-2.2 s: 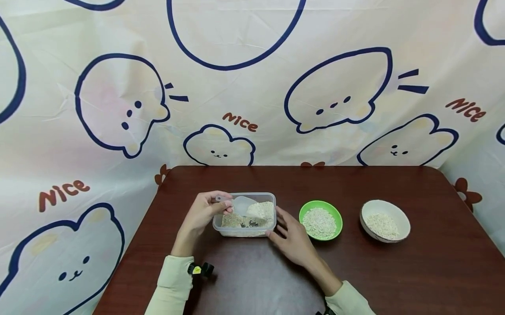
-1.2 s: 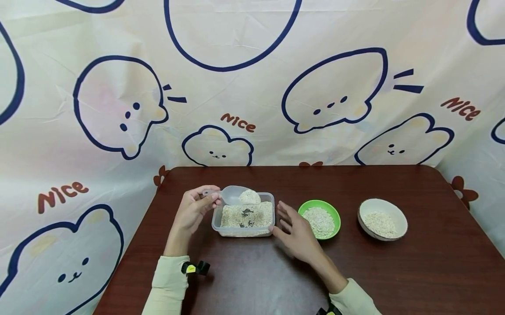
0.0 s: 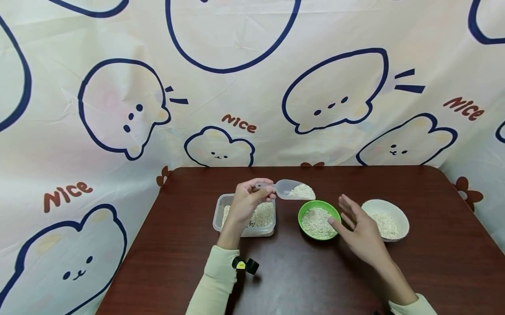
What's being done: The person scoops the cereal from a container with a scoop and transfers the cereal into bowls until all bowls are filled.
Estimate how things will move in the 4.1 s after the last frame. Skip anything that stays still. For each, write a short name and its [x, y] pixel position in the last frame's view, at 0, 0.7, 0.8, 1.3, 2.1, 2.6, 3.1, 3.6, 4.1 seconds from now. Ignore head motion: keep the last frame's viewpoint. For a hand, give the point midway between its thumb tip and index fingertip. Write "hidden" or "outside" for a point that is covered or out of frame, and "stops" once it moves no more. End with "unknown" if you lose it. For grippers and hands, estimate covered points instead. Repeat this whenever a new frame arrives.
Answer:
translucent plastic scoop: [287, 189] [329, 196] [335, 196] [355, 199] [364, 197] [363, 197] [339, 189] [297, 186] [265, 188]
left hand: [268, 186] [311, 191] [318, 191] [340, 194] [355, 193] [354, 192] [326, 186] [281, 184] [249, 186]
right hand: [330, 206] [375, 213] [383, 214] [398, 223] [393, 228] [394, 227] [400, 220] [375, 210] [337, 205]

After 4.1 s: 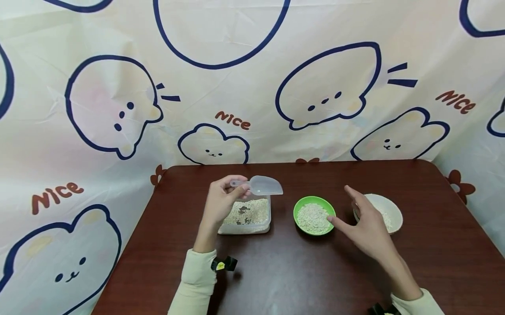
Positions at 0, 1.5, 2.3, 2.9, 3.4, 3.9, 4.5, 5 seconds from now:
translucent plastic scoop: [260, 186] [214, 200] [212, 199] [226, 209] [241, 209] [249, 209] [247, 207] [234, 201]
left hand: [243, 184] [200, 197] [200, 196] [214, 205] [230, 205] [236, 206] [234, 204] [217, 198]
right hand: [331, 201] [270, 213] [264, 216] [259, 217] [259, 215] stops

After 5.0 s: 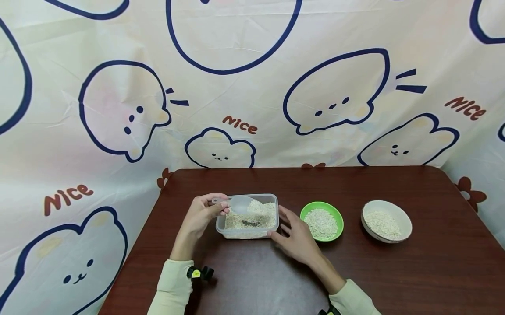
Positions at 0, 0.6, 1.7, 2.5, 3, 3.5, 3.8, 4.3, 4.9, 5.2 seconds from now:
translucent plastic scoop: [240, 205] [235, 199] [286, 190] [327, 193] [351, 197] [364, 199] [366, 202] [367, 198] [366, 198] [358, 195]
left hand: [223, 202] [218, 197] [265, 188] [308, 190] [333, 193] [351, 195] [355, 198] [359, 194] [355, 194] [342, 191]
right hand: [268, 218] [271, 216] [317, 210] [363, 213] [392, 215] [401, 224] [398, 227] [398, 228] [400, 226] [403, 221]

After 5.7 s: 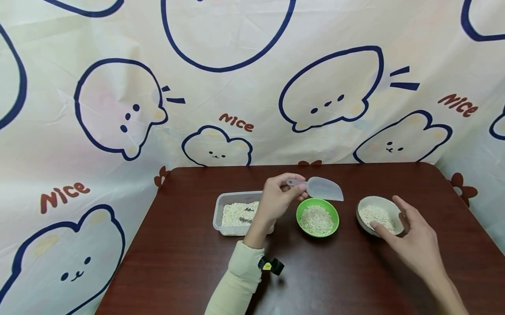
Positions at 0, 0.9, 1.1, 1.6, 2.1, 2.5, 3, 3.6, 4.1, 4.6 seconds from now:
translucent plastic scoop: [318, 187] [260, 192] [250, 192] [232, 199] [229, 202] [231, 201] [245, 203] [253, 204] [248, 204] [237, 201]
left hand: [301, 184] [244, 190] [234, 191] [218, 197] [217, 199] [219, 198] [233, 200] [240, 203] [232, 202] [220, 199]
right hand: [378, 208] [308, 213] [299, 215] [283, 218] [269, 221] [266, 219] [264, 216] stops

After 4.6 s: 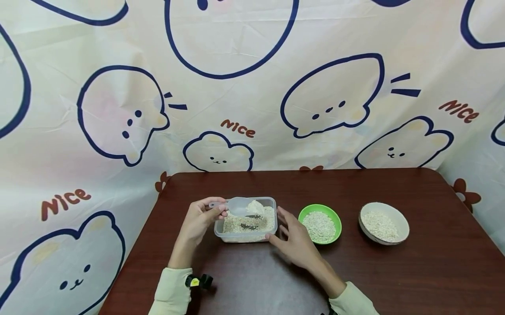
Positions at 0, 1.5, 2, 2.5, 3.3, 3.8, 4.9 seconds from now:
translucent plastic scoop: [238, 207] [298, 197] [332, 197] [353, 199] [365, 204] [363, 201] [338, 191]
left hand: [221, 204] [279, 194] [313, 194] [338, 194] [354, 199] [352, 196] [321, 188]
right hand: [267, 220] [334, 211] [370, 214] [390, 219] [395, 230] [395, 230] [392, 219]

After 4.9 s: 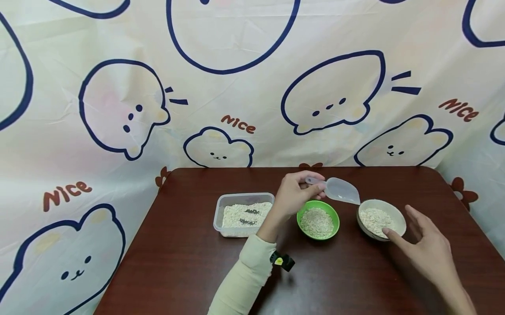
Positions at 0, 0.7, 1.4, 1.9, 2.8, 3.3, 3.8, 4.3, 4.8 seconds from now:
translucent plastic scoop: [336, 188] [289, 187] [250, 195] [234, 204] [223, 211] [235, 217] [250, 218] [252, 217] [249, 213]
left hand: [320, 184] [271, 185] [234, 194] [219, 202] [211, 207] [223, 215] [239, 214] [241, 214] [235, 209]
right hand: [390, 216] [354, 209] [316, 213] [293, 218] [268, 222] stops

